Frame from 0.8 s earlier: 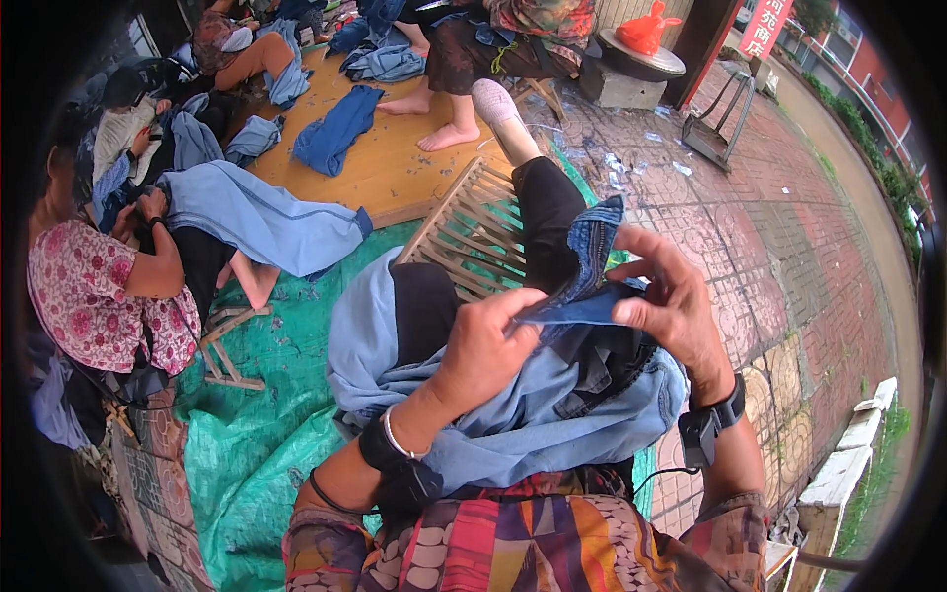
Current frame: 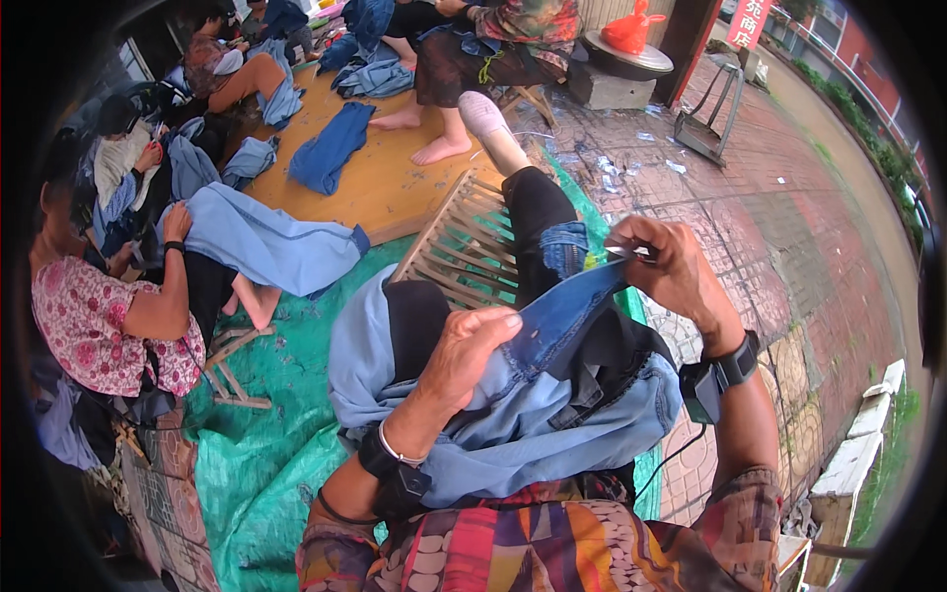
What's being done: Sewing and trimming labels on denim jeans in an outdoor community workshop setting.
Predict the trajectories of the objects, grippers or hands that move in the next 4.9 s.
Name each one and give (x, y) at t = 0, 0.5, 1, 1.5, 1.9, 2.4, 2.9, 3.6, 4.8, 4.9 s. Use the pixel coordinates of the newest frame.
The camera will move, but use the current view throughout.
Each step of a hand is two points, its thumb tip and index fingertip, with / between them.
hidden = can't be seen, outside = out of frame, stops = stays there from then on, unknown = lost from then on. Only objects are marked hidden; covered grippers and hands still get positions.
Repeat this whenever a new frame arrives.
blue denim jeans: (525, 397) (530, 390) (533, 388) (547, 388) (537, 402) (541, 409) (539, 412) stops
small metal thread snips: (633, 253) (625, 203) (634, 197) (638, 215) (656, 205) (624, 317) (613, 341) (598, 367) stops
left hand: (515, 321)/(522, 338) (495, 324)/(507, 325) (498, 334)/(509, 318) (554, 303)/(550, 260) (585, 296)/(585, 284) (569, 306)/(577, 306) (580, 330)/(585, 343) (567, 338)/(582, 342) (560, 337)/(572, 343) (560, 338)/(572, 343)
right hand: (624, 265)/(623, 246) (599, 221)/(598, 213) (616, 209)/(608, 214) (605, 230)/(605, 235) (623, 210)/(618, 210) (626, 325)/(609, 338) (613, 348)/(602, 364) (600, 370)/(594, 372) stops

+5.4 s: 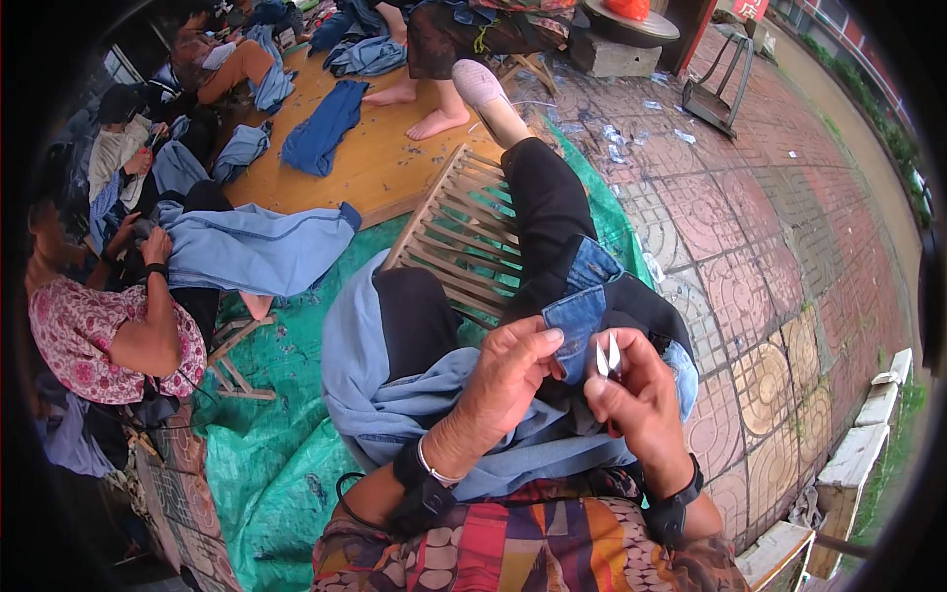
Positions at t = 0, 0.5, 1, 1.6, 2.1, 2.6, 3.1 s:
small metal thread snips: (608, 363) (612, 364) (590, 366) (589, 364) (602, 358) (586, 362) (593, 357)
right hand: (594, 375)/(594, 355) (606, 378)/(622, 317) (586, 385)/(599, 348) (584, 382)/(595, 352) (593, 376)/(601, 345) (586, 378)/(595, 347) (585, 369)/(592, 341)

